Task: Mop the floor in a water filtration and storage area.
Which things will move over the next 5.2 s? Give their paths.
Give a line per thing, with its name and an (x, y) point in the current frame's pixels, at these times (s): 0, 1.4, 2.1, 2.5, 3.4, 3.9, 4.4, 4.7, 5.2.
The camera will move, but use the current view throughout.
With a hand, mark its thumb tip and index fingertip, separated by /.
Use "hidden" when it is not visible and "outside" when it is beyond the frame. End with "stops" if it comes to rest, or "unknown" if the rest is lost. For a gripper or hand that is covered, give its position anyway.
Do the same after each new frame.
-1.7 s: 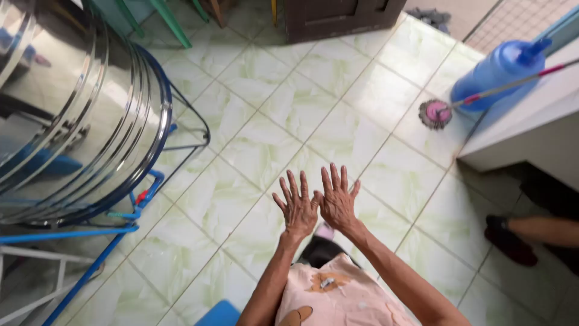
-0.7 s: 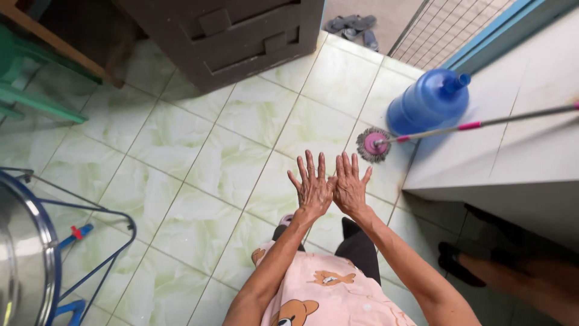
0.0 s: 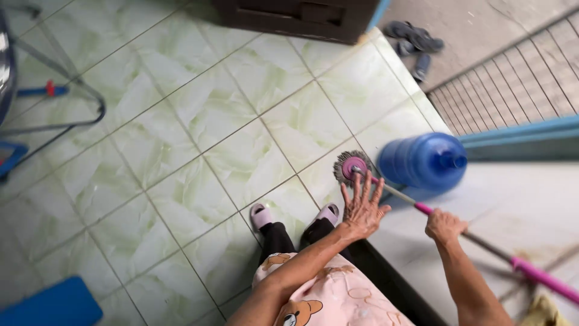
pink spin mop with metal handle: (422, 208) (166, 96) (109, 148) (120, 192) outside outside outside outside outside
left hand: (389, 208)/(381, 177) (243, 105)/(240, 108) (169, 134)/(169, 142) (178, 160)/(184, 152) outside/(212, 320) outside outside outside outside
right hand: (435, 218)/(436, 218) (242, 114)/(226, 120) (165, 132)/(170, 131) (180, 154)/(178, 155) outside outside outside outside outside

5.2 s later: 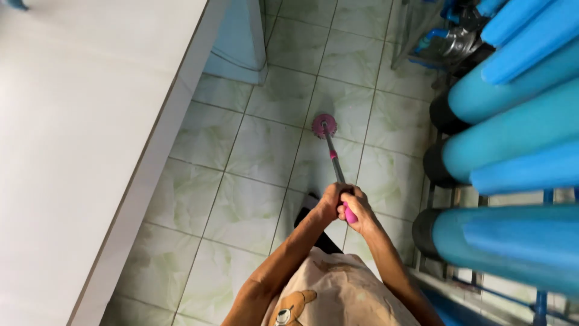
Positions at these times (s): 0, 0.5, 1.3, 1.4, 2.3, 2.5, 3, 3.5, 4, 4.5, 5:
pink spin mop with metal handle: (333, 155) (332, 53) outside outside outside outside outside outside outside outside outside
left hand: (350, 187)/(354, 194) (345, 79)/(351, 86) outside/(356, 5) (357, 1)/(359, 6) outside outside outside/(337, 1) (346, 19)/(336, 25) outside outside (354, 9)/(349, 12)
right hand: (342, 201)/(342, 192) (344, 85)/(343, 80) outside outside outside outside outside outside outside outside outside

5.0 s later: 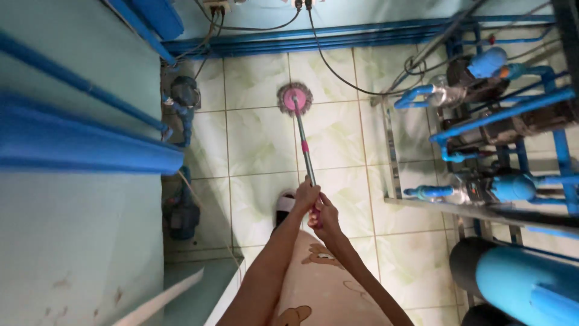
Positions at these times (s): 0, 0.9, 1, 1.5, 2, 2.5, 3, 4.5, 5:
pink spin mop with metal handle: (305, 146) (322, 127) (325, 108) (326, 87) (329, 146) (343, 199) (350, 135) (369, 191) (373, 213)
left hand: (317, 185)/(310, 180) (331, 165)/(327, 164) (333, 147)/(328, 145) (333, 128)/(327, 126) (335, 188)/(327, 179) (348, 234)/(341, 226) (354, 176)/(346, 170) (375, 229)/(368, 228) (378, 254)/(372, 242)
right hand: (316, 200)/(317, 189) (330, 174)/(326, 171) (332, 154)/(329, 150) (335, 127)/(332, 125) (335, 199)/(332, 199) (347, 256)/(344, 249) (357, 184)/(355, 183) (377, 244)/(374, 236) (382, 270)/(378, 264)

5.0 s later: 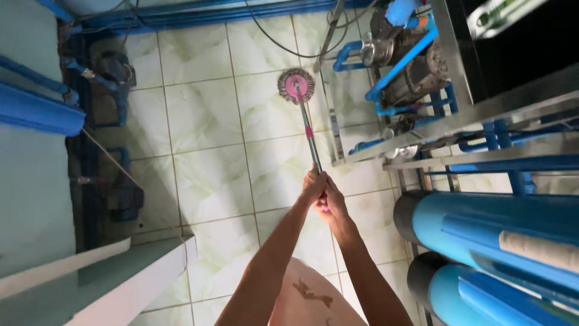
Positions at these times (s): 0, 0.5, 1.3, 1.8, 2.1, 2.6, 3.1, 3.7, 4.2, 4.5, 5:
pink spin mop with metal handle: (309, 132) (315, 154) (310, 142) (302, 138) (293, 164) (268, 191) (254, 116) (246, 125) (231, 193) (224, 180) (191, 86)
left hand: (323, 173)/(319, 167) (330, 195)/(320, 183) (319, 182)/(316, 171) (309, 181)/(304, 169) (304, 208)/(297, 197) (288, 225)/(291, 223) (277, 152)/(276, 146) (262, 164)/(260, 157) (257, 225)/(252, 217) (246, 211)/(246, 204) (214, 118)/(216, 115)
right hand: (324, 180)/(319, 175) (333, 208)/(328, 204) (316, 189)/(313, 190) (308, 188)/(304, 182) (303, 218)/(299, 210) (285, 243)/(283, 233) (269, 155)/(266, 157) (259, 166)/(256, 162) (258, 235)/(256, 226) (248, 215)/(246, 214) (208, 119)/(208, 114)

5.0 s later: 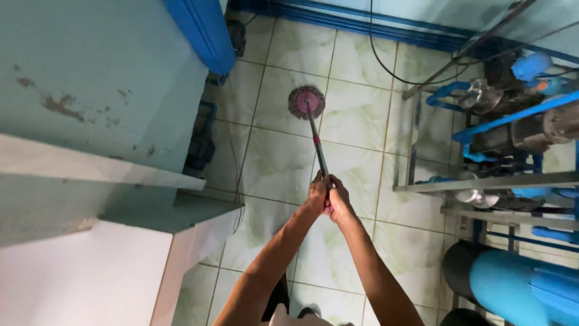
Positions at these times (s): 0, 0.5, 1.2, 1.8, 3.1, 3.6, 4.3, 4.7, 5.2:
pink spin mop with metal handle: (317, 140) (310, 127) (282, 236) (261, 143) (249, 134) (254, 173) (259, 175) (262, 143) (266, 158)
left hand: (327, 175)/(326, 171) (320, 162)/(319, 158) (302, 281)/(302, 269) (289, 181)/(284, 175) (268, 171)/(270, 175) (270, 216)/(273, 222) (272, 224)/(275, 222) (277, 181)/(277, 186) (277, 203)/(280, 207)
right hand: (328, 180)/(327, 173) (322, 166)/(319, 160) (306, 297)/(304, 280) (287, 185)/(288, 175) (271, 181)/(270, 171) (270, 224)/(272, 216) (273, 236)/(274, 224) (276, 191)/(278, 178) (277, 213)/(279, 202)

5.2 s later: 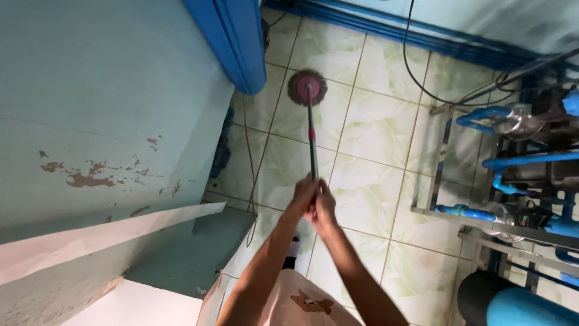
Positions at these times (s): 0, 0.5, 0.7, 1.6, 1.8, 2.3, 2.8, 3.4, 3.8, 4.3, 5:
pink spin mop with metal handle: (312, 134) (313, 157) (315, 160) (288, 175) (277, 199) (278, 241) (266, 216) (275, 233) (274, 248) (277, 213) (277, 214)
left hand: (316, 179)/(316, 184) (315, 205)/(315, 209) (318, 208)/(316, 206) (292, 218)/(291, 209) (289, 239)/(288, 228) (301, 291)/(299, 278) (288, 254)/(287, 244) (292, 270)/(294, 265) (280, 293)/(282, 286) (286, 245)/(289, 248) (276, 284)/(275, 273)
right hand: (318, 189)/(319, 178) (316, 220)/(319, 207) (317, 223)/(320, 210) (293, 231)/(293, 216) (288, 252)/(287, 241) (306, 308)/(305, 291) (290, 275)/(288, 261) (294, 288)/(292, 274) (280, 315)/(281, 299) (287, 262)/(280, 259) (284, 252)/(276, 260)

